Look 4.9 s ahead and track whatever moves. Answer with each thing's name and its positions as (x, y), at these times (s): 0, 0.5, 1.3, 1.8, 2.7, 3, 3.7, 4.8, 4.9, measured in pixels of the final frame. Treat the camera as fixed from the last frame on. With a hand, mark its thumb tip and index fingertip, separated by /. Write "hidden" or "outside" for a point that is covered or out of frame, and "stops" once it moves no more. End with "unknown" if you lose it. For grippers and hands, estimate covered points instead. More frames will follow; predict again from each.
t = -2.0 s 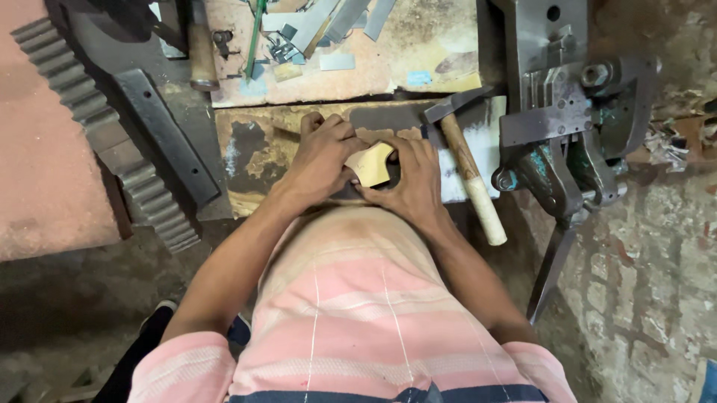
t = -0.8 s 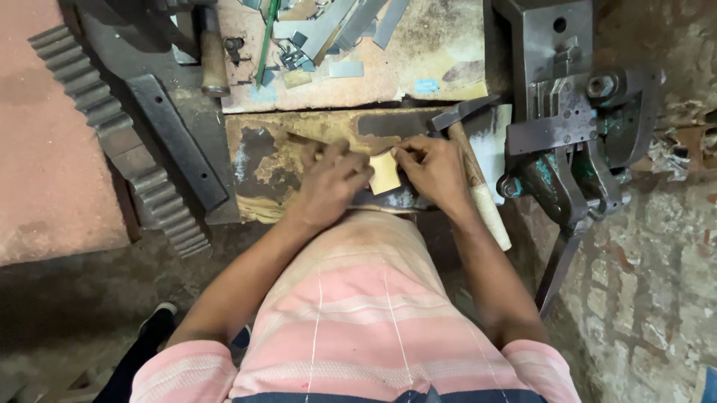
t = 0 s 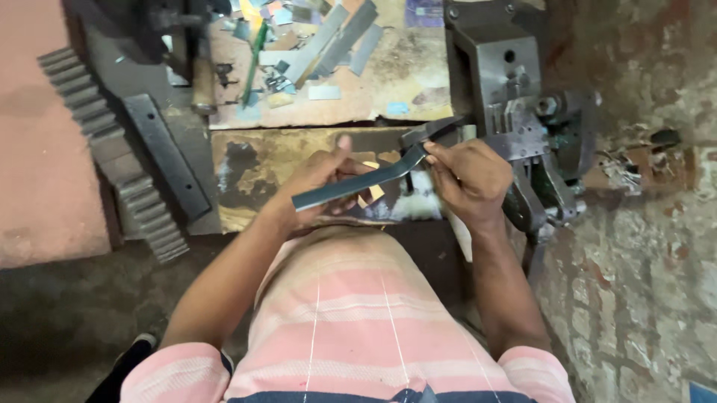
bent dark steel strip: (367, 180) (467, 123) (492, 107) (501, 92) (341, 180) (331, 175) (322, 180) (329, 177) (328, 179)
long steel machine lever: (533, 269) (508, 286) (496, 330) (505, 306) (505, 292) stops
yellow star-shaped template: (372, 188) (372, 188) (372, 188) (372, 188) (353, 195) (341, 190) (334, 192) (342, 184) (341, 183)
short thin dark blade: hidden (390, 181) (390, 181) (390, 181) (390, 181) (390, 181) (384, 168) (327, 190) (326, 190)
left hand: (355, 160)/(377, 175) (468, 130)/(472, 114) (486, 110)/(501, 102) (484, 104)/(494, 86) (342, 213)/(345, 181) (330, 200)/(332, 179) (325, 199)/(328, 173) (321, 198)/(324, 177) (321, 198)/(323, 177)
right hand: (432, 154)/(432, 144) (487, 297)/(515, 302) (503, 371)/outside (495, 337)/(517, 342) (348, 216)/(361, 168) (348, 207)/(364, 162) (378, 178)/(387, 169) (325, 205)/(324, 201) (324, 203)/(323, 200)

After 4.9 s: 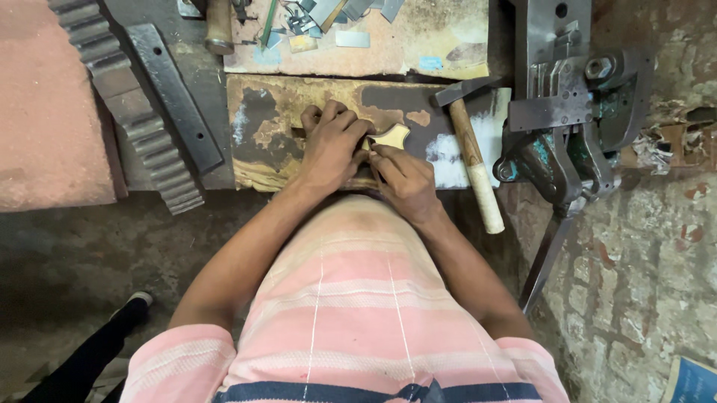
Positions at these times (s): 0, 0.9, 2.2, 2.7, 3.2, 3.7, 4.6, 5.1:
bent dark steel strip: (375, 133) (378, 127) (545, 48) (545, 56) (538, 52) (563, 50) (371, 122) (373, 119)
long steel machine lever: (544, 263) (544, 263) (495, 290) (507, 314) (495, 296) (488, 279) (553, 242) (553, 242)
yellow star-shaped template: (391, 139) (390, 144) (377, 152) (377, 152) (377, 152) (377, 152) (377, 152) (378, 136)
short thin dark blade: (373, 146) hidden (413, 115) stops
left hand: (364, 154)/(371, 131) (374, 156)/(377, 125) (533, 56)/(553, 35) (517, 52)/(545, 47) (515, 50)/(538, 50) (550, 62)/(570, 40) (349, 131)/(372, 116) (354, 145)/(369, 121)
right hand: (373, 159)/(374, 156) (414, 129)/(420, 113) (499, 344)/(513, 357) (527, 368)/(542, 386) (500, 330)/(508, 344) (481, 317)/(491, 330) (387, 218)/(448, 133) (368, 156)/(393, 105)

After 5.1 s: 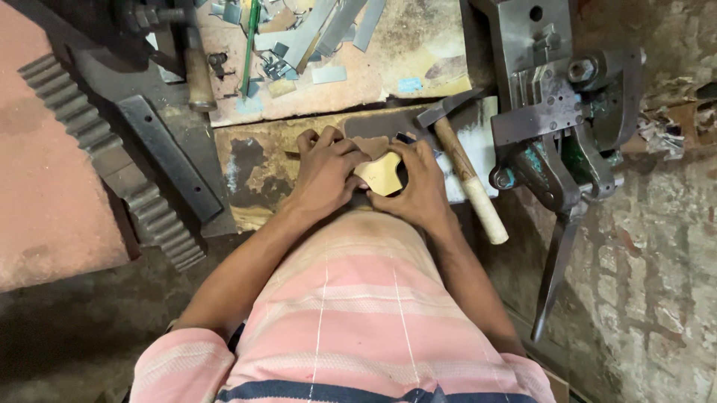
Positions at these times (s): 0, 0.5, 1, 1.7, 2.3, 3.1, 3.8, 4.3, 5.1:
bent dark steel strip: (373, 158) (374, 156) (353, 152) (399, 192) (516, 55) (513, 63) (524, 55) (521, 51) (373, 143)
wooden-handled hammer: (464, 170) (464, 170) (464, 170) (464, 170) (464, 170) (464, 170) (464, 170) (464, 170) (464, 144)
long steel machine lever: (553, 275) (553, 275) (553, 275) (553, 275) (497, 279) (519, 337) (507, 311) (507, 291) (571, 275)
left hand: (359, 183)/(370, 160) (364, 185)/(371, 156) (357, 195)/(368, 178) (392, 183)/(402, 183) (493, 72)/(511, 55) (489, 70)/(507, 60) (494, 58)/(513, 58) (496, 50)/(515, 42) (354, 155)/(358, 135)
right hand: (373, 193)/(390, 143) (375, 191)/(392, 146) (393, 156)/(394, 143) (467, 160)/(466, 147) (491, 322)/(504, 333) (534, 361)/(551, 376) (510, 352)/(524, 374) (499, 327)/(512, 338) (448, 207)/(472, 172)

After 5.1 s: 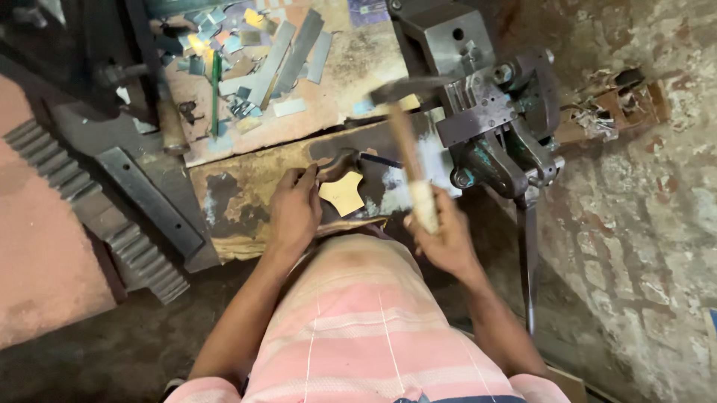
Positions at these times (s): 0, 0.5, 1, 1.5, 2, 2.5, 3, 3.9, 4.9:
bent dark steel strip: (330, 169) (330, 165) (334, 177) (341, 183) (338, 188) (339, 184) (346, 181) (477, 69) (468, 70)
wooden-handled hammer: (410, 157) (508, 56) (381, 112) (383, 105) stops
long steel machine lever: (529, 263) (529, 263) (529, 263) (529, 263) (529, 263) (529, 263) (529, 263) (504, 274) (499, 287)
left hand: (315, 183)/(316, 164) (315, 186)/(315, 166) (313, 188)/(320, 167) (323, 208)/(327, 180) (330, 220)/(332, 191) (336, 207)/(326, 178) (335, 193)/(328, 176) (459, 85)/(470, 70) (444, 71)/(459, 69)
right hand: (410, 216)/(426, 181) (490, 117)/(519, 83) (391, 153)/(395, 121) (346, 233)/(368, 158) (344, 229)/(349, 178) (359, 186)/(355, 176) (367, 180)/(361, 171) (493, 309)/(511, 315) (536, 352)/(557, 368)

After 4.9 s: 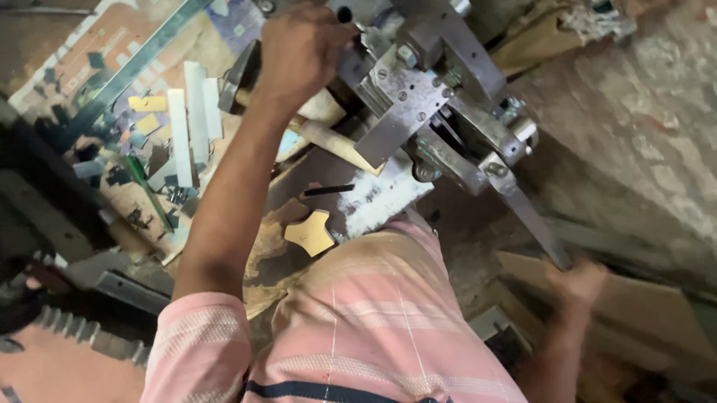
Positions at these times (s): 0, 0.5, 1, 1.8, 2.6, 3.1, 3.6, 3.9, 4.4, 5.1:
bent dark steel strip: (364, 28) (329, 127) (298, 213) (296, 213) (294, 212) (292, 212) (289, 218) (287, 223) (283, 240) (357, 38)
long steel machine lever: (531, 222) (531, 219) (526, 231) (526, 231) (526, 231) (526, 231) (526, 231) (526, 231) (526, 231) (552, 230)
yellow star-shaped template: (309, 233) (309, 233) (309, 233) (307, 229) (304, 227) (302, 227) (302, 232) (300, 241) (297, 246) (291, 255)
left hand: (336, 46)/(352, 34) (322, 33)/(336, 19) (280, 215)/(284, 197) (303, 248)/(287, 220) (306, 249)/(283, 218) (307, 249)/(282, 220) (306, 252)/(283, 224) (296, 246)/(281, 219) (305, 248)/(294, 230) (346, 49)/(349, 45)
right hand: (590, 284)/(618, 294) (547, 273)/(569, 268) (321, 235)/(327, 183) (318, 248)/(307, 203) (324, 240)/(317, 195) (338, 229)/(315, 192) (331, 237)/(302, 197) (300, 233)/(292, 220) (311, 229)/(287, 231) (575, 292)/(606, 287)

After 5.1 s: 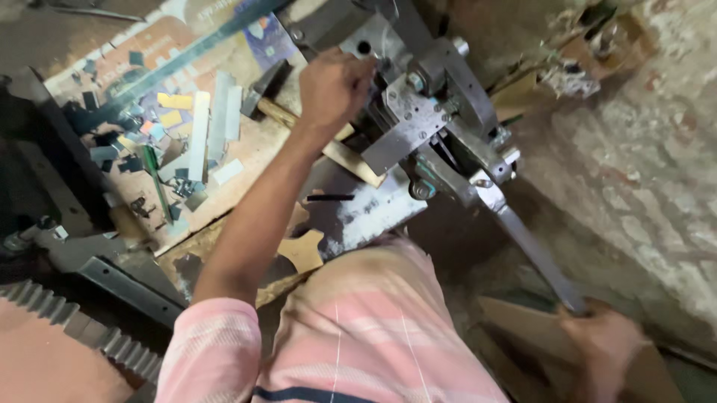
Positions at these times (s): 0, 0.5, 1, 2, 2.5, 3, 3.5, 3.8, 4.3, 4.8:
bent dark steel strip: (379, 64) (372, 54) (384, 56) (311, 228) (305, 222) (298, 232) (294, 234) (293, 236) (277, 237) (239, 214)
wooden-handled hammer: (317, 137) (317, 137) (317, 137) (317, 137) (317, 137) (317, 137) (317, 137) (317, 137) (317, 137) (295, 131)
long steel machine lever: (537, 253) (523, 251) (541, 271) (519, 239) stops
yellow star-shaped template: (301, 251) (301, 251) (301, 251) (301, 251) (301, 251) (308, 243) (315, 245) (316, 242) (319, 233) (319, 233)
left hand: (369, 72)/(371, 69) (357, 69)/(364, 63) (355, 72)/(368, 64) (285, 253)/(290, 232) (283, 247)/(288, 227) (314, 263)/(285, 227) (318, 260)/(293, 238) (314, 258)/(292, 236) (296, 242)/(273, 234) (259, 229)/(262, 220)
right hand: (562, 313)/(590, 307) (549, 293)/(573, 307) (559, 300)/(583, 313) (328, 244)/(326, 214) (329, 236)/(327, 209) (321, 281)/(302, 219) (320, 261)/(294, 235) (317, 274)/(298, 238) (298, 232)/(283, 228) (323, 162)/(328, 137)

